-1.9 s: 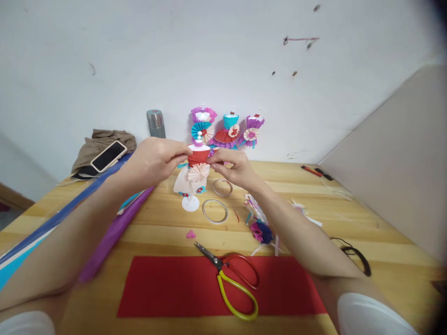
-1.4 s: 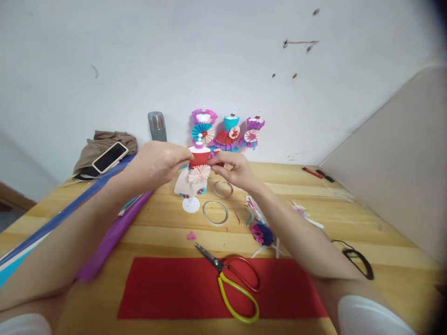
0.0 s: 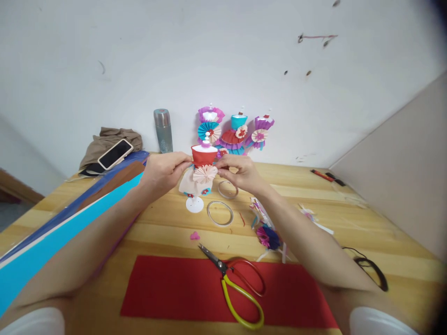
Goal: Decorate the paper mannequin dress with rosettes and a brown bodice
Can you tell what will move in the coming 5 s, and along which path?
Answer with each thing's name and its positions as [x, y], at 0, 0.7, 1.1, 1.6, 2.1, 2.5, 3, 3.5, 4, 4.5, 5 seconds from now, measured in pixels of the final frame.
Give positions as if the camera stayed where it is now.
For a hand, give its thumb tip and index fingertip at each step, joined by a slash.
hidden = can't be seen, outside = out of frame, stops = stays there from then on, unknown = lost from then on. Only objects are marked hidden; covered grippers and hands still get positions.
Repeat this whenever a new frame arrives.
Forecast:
left hand: [188, 163]/[191, 166] [196, 172]/[184, 177] [195, 168]/[186, 171] [195, 165]/[188, 171] [198, 172]/[187, 177] [202, 169]/[187, 177] [193, 160]/[188, 170] [195, 160]/[190, 171] [195, 168]/[188, 176] [194, 171]/[186, 180] [192, 172]/[184, 182]

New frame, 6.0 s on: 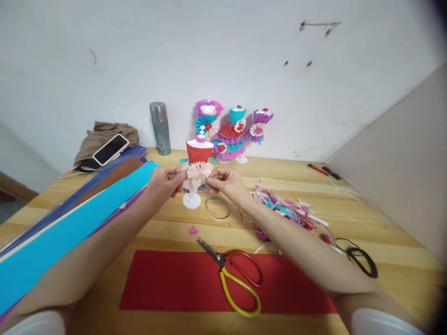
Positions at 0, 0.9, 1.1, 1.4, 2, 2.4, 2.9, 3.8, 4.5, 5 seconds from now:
left hand: [189, 173]/[182, 183] [188, 175]/[183, 185] [187, 175]/[182, 186] [177, 174]/[175, 183] [176, 182]/[179, 204] [183, 203]/[187, 218] [171, 202]/[179, 215] [184, 216]/[181, 226] [172, 140]/[187, 143] [184, 147]/[201, 160]
right hand: [201, 181]/[208, 182] [199, 183]/[205, 188] [200, 189]/[206, 193] [216, 196]/[223, 204] [259, 173]/[261, 177] [231, 185]/[228, 185] [226, 186]/[228, 186] [222, 205]/[223, 209] [204, 177]/[205, 185] [203, 175]/[204, 184]

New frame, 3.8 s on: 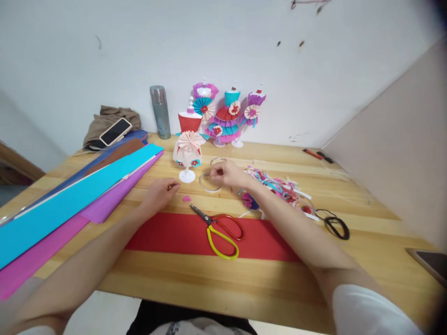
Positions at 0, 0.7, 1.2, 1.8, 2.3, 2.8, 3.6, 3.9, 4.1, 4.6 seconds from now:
left hand: [179, 185]/[176, 193] [165, 110]/[181, 118] [175, 115]/[193, 133] [185, 131]/[181, 143] [184, 130]/[179, 144] [186, 131]/[180, 144] [185, 130]/[186, 139] [185, 130]/[186, 139] [185, 130]/[185, 140] [186, 129]/[183, 141]
right hand: [213, 178]/[214, 181] [194, 145]/[195, 152] [194, 145]/[195, 152] [196, 147]/[197, 154] [197, 146]/[196, 153] [195, 145]/[196, 150] stops

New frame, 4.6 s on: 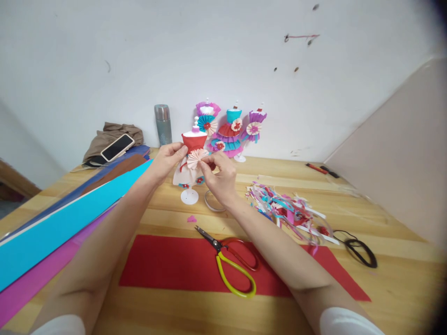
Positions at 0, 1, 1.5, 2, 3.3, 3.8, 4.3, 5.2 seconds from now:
small pink paper flower: [191, 219] [191, 219] [191, 219] [191, 219] [191, 219] [191, 218] [195, 213] [194, 209]
left hand: [193, 147]/[189, 158] [193, 148]/[188, 158] [191, 147]/[190, 156] [192, 147]/[188, 158] [148, 140]/[154, 141] [182, 195]/[184, 200] [196, 211]/[194, 216] [202, 214]/[193, 213]
right hand: [203, 160]/[203, 170] [199, 160]/[207, 163] [199, 159]/[208, 164] [198, 162]/[207, 165] [203, 200]/[205, 203] [195, 217]/[195, 220] [197, 209]/[201, 211] [196, 207]/[202, 208]

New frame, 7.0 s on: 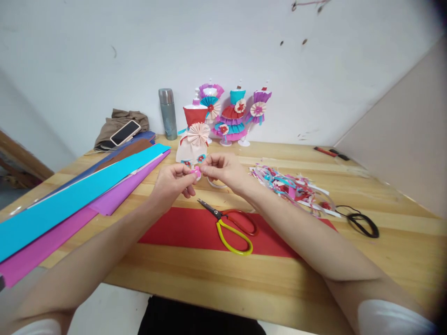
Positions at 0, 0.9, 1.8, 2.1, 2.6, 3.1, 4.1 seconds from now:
small pink paper flower: [196, 173] [200, 133] stops
left hand: [203, 175]/[196, 181] [187, 116]/[182, 96] unknown
right hand: [198, 169]/[203, 172] [204, 133]/[205, 138] [206, 131]/[206, 137] [205, 132]/[205, 137] [205, 132]/[205, 137] [204, 132]/[206, 138] [201, 132]/[206, 136]

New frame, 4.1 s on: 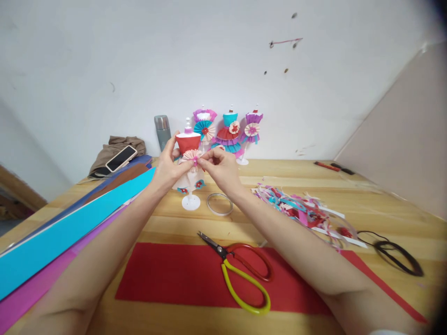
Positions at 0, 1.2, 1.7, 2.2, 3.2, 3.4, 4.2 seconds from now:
small pink paper flower: hidden hidden hidden [210, 177] [218, 178] [219, 181] [218, 184]
left hand: [198, 162]/[186, 132] [190, 165]/[183, 126] [135, 118]/[119, 97] [163, 138]/[169, 120] [232, 183]/[221, 190] [233, 189]/[223, 194] [218, 183]/[215, 191]
right hand: [197, 159]/[202, 163] [205, 176]/[204, 176] unknown

